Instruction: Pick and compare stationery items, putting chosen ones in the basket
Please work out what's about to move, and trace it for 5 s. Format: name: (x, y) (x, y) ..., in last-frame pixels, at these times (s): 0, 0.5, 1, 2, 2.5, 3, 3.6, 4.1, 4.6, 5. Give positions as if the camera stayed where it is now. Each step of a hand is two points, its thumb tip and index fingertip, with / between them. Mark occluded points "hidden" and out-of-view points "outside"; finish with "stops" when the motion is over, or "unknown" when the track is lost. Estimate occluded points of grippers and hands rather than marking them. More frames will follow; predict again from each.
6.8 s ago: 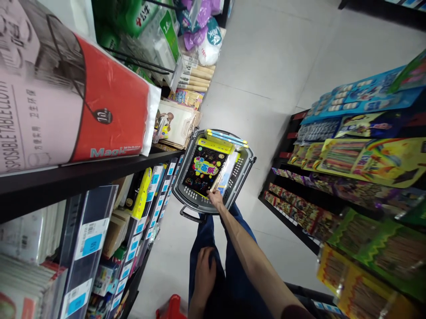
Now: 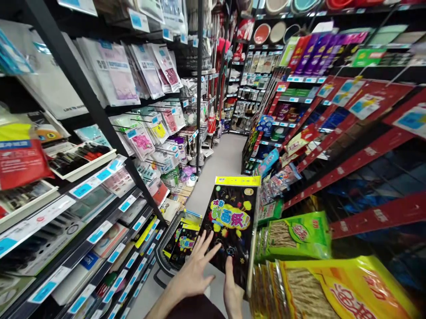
large black scratch-art paper pack with yellow header and white back: (230, 226) (197, 221) (213, 229) (223, 223) (224, 222) (224, 222) (224, 222) (223, 222) (223, 223) (226, 224)
left hand: (213, 270)/(219, 243) (201, 249)/(201, 234) (188, 241)/(191, 231) (194, 250)/(196, 244) (200, 254)/(200, 241) (202, 254)/(203, 248) (203, 255)/(204, 249) (201, 256)/(203, 248) (202, 257)/(202, 249) (204, 258)/(205, 249)
right hand: (228, 260)/(228, 254) (218, 263)/(218, 261) (225, 258)/(233, 243) (233, 258)/(242, 247) (233, 258)/(241, 247) (235, 259)/(243, 247) (235, 259)/(244, 247) (234, 258)/(243, 247) (234, 260)/(244, 248) (237, 261)/(246, 249)

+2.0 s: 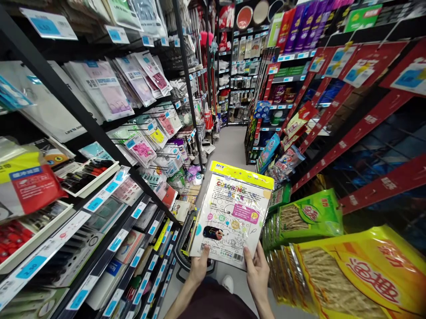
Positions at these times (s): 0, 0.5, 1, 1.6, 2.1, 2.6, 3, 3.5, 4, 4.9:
left hand: (207, 245)/(208, 239) (213, 247)/(211, 236) (215, 248)/(216, 242) (216, 249)/(217, 242) (214, 249)/(215, 242) (215, 250)/(215, 243) (218, 251)/(218, 243) (217, 248)/(218, 241) (215, 248)/(216, 240) (216, 252)/(215, 242)

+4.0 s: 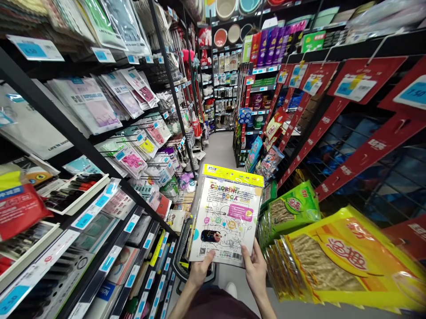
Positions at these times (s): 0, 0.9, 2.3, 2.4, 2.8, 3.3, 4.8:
large black scratch-art paper pack with yellow header and white back: (227, 215) (224, 220) (224, 222) (222, 224) (209, 210) (207, 204) (214, 204)
left hand: (213, 251)/(213, 243) (214, 254)/(212, 245) (200, 243)/(198, 227) (201, 245)/(202, 231) (196, 239)/(193, 226) (193, 239)/(189, 225) (198, 238)/(195, 224)
right hand: (243, 245)/(250, 233) (243, 249)/(249, 236) (239, 247)/(237, 236) (238, 247)/(236, 236) (239, 246)/(237, 236) (242, 247)/(243, 244) (245, 244)/(247, 240)

